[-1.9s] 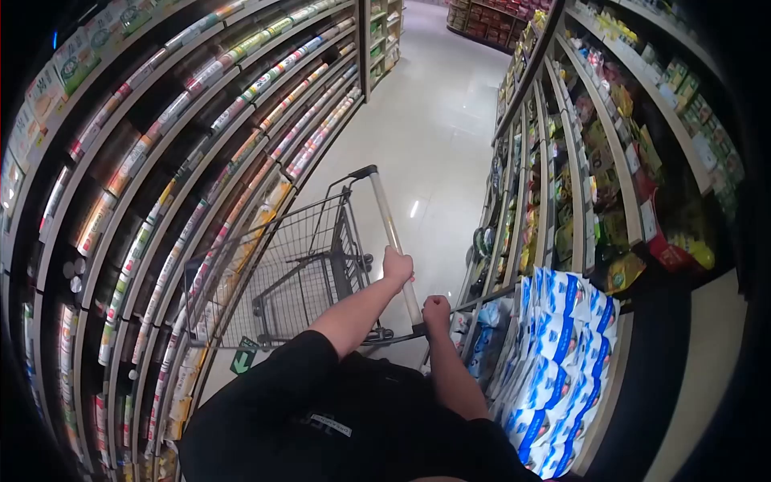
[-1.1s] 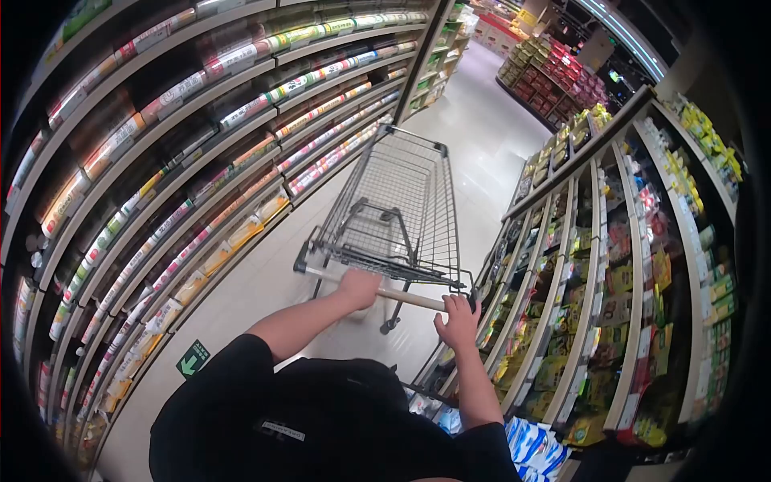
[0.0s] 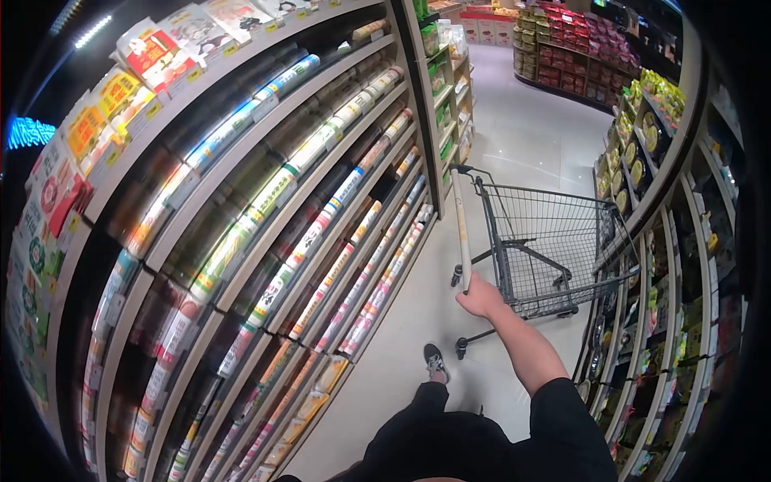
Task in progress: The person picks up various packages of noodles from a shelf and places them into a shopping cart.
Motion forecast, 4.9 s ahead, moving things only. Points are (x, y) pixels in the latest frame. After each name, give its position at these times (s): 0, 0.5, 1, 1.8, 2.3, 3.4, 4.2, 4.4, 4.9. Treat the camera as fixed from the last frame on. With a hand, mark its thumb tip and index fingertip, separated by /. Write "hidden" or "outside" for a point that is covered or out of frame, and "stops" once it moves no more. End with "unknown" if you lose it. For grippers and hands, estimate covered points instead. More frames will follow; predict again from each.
metal shopping cart: (542, 247) (544, 201) (537, 178) (515, 162) (490, 149) (500, 141) stops
yellow noodle pack with red lettering: (367, 30) (367, 30) (367, 30) (367, 30) (367, 30) (383, 34) (478, 145) (479, 151) (479, 155)
left hand: (371, 450)/(372, 452) (409, 284)/(411, 289) (470, 156)/(461, 148) (447, 135)/(440, 127) (430, 109)/(426, 104) (380, 43)/(372, 30) (476, 154)/(470, 156) (480, 162)/(474, 163) (477, 164)/(478, 166)
right hand: (461, 297)/(477, 281) (464, 201)/(481, 199) (489, 157)/(495, 159) (518, 148)/(525, 142) (422, 54)/(418, 46) (402, 24)/(393, 17) (479, 132)/(483, 133) (480, 137)/(482, 136) (483, 147)/(484, 140)

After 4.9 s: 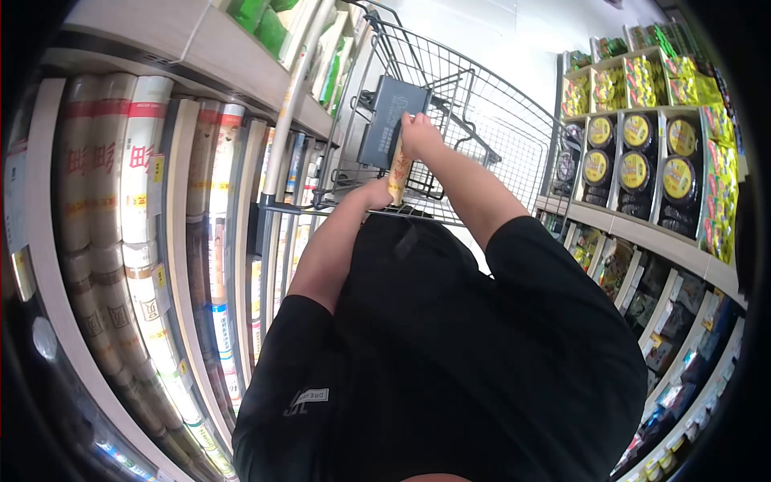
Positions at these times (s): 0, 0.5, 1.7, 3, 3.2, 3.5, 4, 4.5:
yellow noodle pack with red lettering: hidden (53, 144) (21, 213) (380, 155) (383, 158) (382, 160) (371, 165) (371, 165)
left hand: (396, 202)/(397, 187) (317, 198)/(320, 179) unknown
right hand: (408, 149)/(410, 120) (340, 137)/(343, 124) unknown

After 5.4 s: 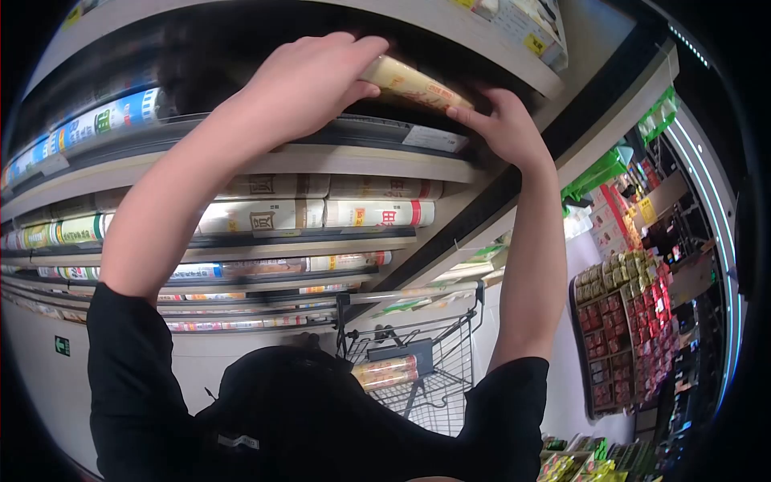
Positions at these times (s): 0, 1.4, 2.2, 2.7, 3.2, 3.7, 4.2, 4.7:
yellow noodle pack with red lettering: (413, 86) (379, 358) stops
green and white noodle pack: (307, 102) (307, 102) (307, 102) (278, 93) (329, 83) (417, 346) (375, 374) (369, 382)
left hand: (367, 88)/(370, 56) (353, 374)/(358, 358) (359, 321)/(376, 314) (231, 61)/(257, 48) (255, 79)/(280, 35) (390, 369)/(402, 343) (370, 396)/(372, 380) (369, 381)/(376, 375)
right hand: (449, 112)/(468, 85) (407, 344)/(413, 346) (372, 332)/(371, 325) (289, 85)/(313, 85) (356, 123)/(357, 65) (461, 346)/(473, 331) (414, 366)/(422, 364) (423, 379)/(430, 372)

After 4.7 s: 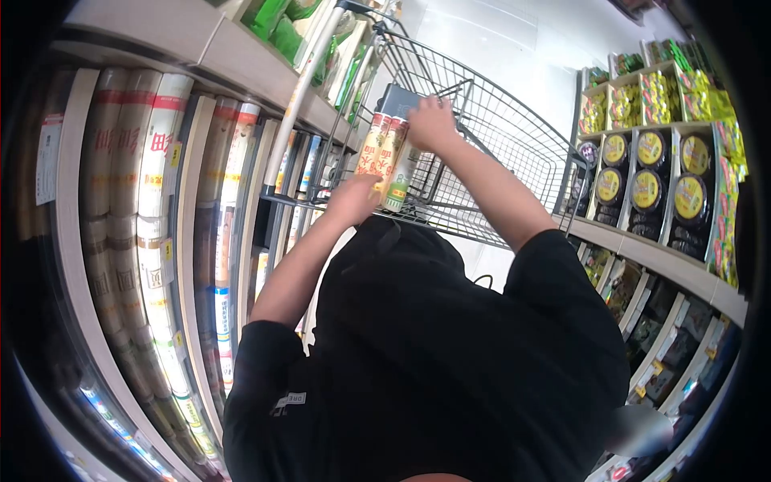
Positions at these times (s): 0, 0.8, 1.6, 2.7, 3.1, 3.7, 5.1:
metal shopping cart: (458, 145) (416, 163) (373, 228) (383, 246) stops
green and white noodle pack: (402, 172) (352, 285) stops
blue and white noodle pack: hidden hidden (78, 323) (71, 359) (166, 362) (349, 249) (344, 273)
left hand: (375, 194)/(374, 181) (304, 243)/(293, 232) (262, 326)/(253, 317) (119, 446)/(108, 451) (193, 430)/(172, 442) (339, 290)/(329, 269) (181, 417)/(169, 419)
right hand: (416, 129)/(417, 114) (434, 147)/(444, 122) (335, 229)/(336, 215) (78, 406)/(56, 391) (157, 414)/(114, 399) (351, 223)/(369, 199) (127, 358)/(115, 358)

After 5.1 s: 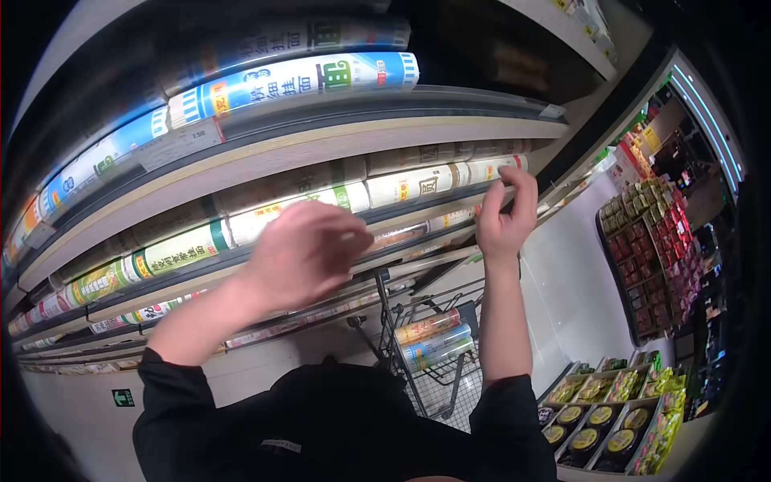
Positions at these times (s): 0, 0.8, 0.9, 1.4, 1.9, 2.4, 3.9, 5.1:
blue and white noodle pack: (289, 36) (302, 38) (320, 32) (444, 295) (435, 326) (427, 333) (381, 323) (381, 323)
blue and white noodle pack: (295, 82) (295, 82) (295, 82) hidden hidden hidden (323, 65) (431, 337)
left hand: (331, 252)/(364, 232) (192, 83)/(180, 48) (182, 84)/(181, 29) (414, 323)/(418, 296) (418, 337)/(418, 326) (408, 337)/(408, 334) (242, 98)/(229, 69) (422, 356)/(420, 334)
right hand: (495, 184)/(503, 170) (392, 45)/(412, 50) (416, 54)/(433, 30) (501, 285)/(498, 279) (467, 307)/(470, 309) (456, 311)/(467, 313) (393, 63)/(406, 46) (469, 328)/(471, 329)

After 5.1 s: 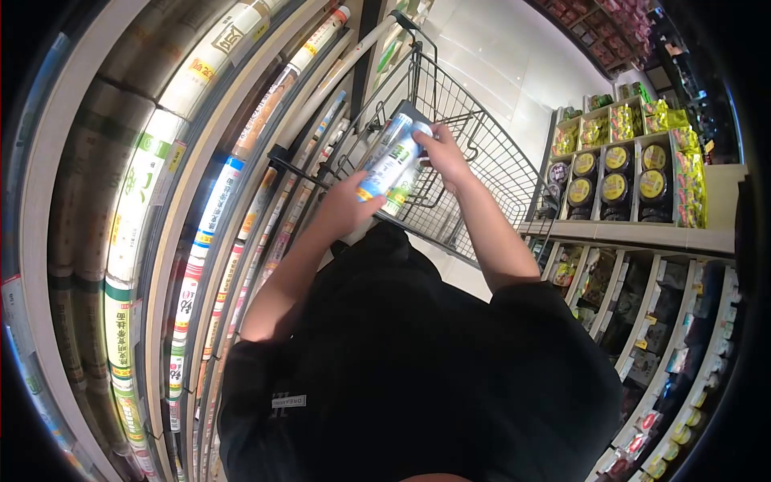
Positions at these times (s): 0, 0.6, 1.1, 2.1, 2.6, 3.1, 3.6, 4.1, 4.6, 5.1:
metal shopping cart: (440, 157) (440, 157) (432, 162) (414, 223) (391, 257) (412, 280) stops
blue and white noodle pack: (394, 161) (382, 146) (341, 224) stops
blue and white noodle pack: hidden hidden hidden hidden hidden hidden hidden outside (366, 257) (373, 262)
left hand: (383, 199)/(366, 176) (368, 178)/(357, 152) (361, 175)/(354, 154) (326, 243)/(326, 217) (318, 277)/(312, 250) unknown
right hand: (415, 133)/(420, 132) (383, 112)/(397, 106) (431, 135)/(444, 115) (434, 191)/(432, 192) (423, 222)/(435, 210) unknown

